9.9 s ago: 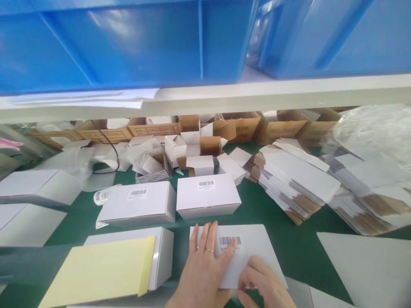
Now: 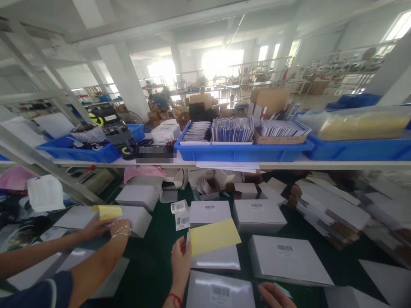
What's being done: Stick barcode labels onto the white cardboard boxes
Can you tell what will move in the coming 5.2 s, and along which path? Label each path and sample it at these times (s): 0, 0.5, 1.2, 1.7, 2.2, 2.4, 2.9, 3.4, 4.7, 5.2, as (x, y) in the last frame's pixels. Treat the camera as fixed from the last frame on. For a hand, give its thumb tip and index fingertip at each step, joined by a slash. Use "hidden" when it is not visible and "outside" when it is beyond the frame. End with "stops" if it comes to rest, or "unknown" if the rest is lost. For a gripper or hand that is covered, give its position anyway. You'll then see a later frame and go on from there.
white cardboard box with barcode: (220, 293) (221, 302) stops
left hand: (191, 240)/(187, 238) outside outside outside outside outside outside outside outside outside

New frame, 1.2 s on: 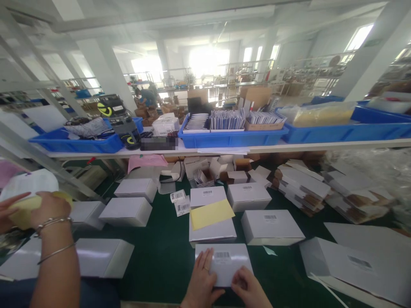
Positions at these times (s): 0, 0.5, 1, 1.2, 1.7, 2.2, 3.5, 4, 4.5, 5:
right hand: (233, 285)/(235, 285) (231, 286)/(231, 286) (231, 283)/(227, 283) (231, 284)/(227, 284) (233, 292)/(229, 289) (226, 288)/(221, 288) (230, 289)/(223, 287) (233, 291)/(224, 284) (234, 290)/(226, 287) (229, 285)/(228, 296)

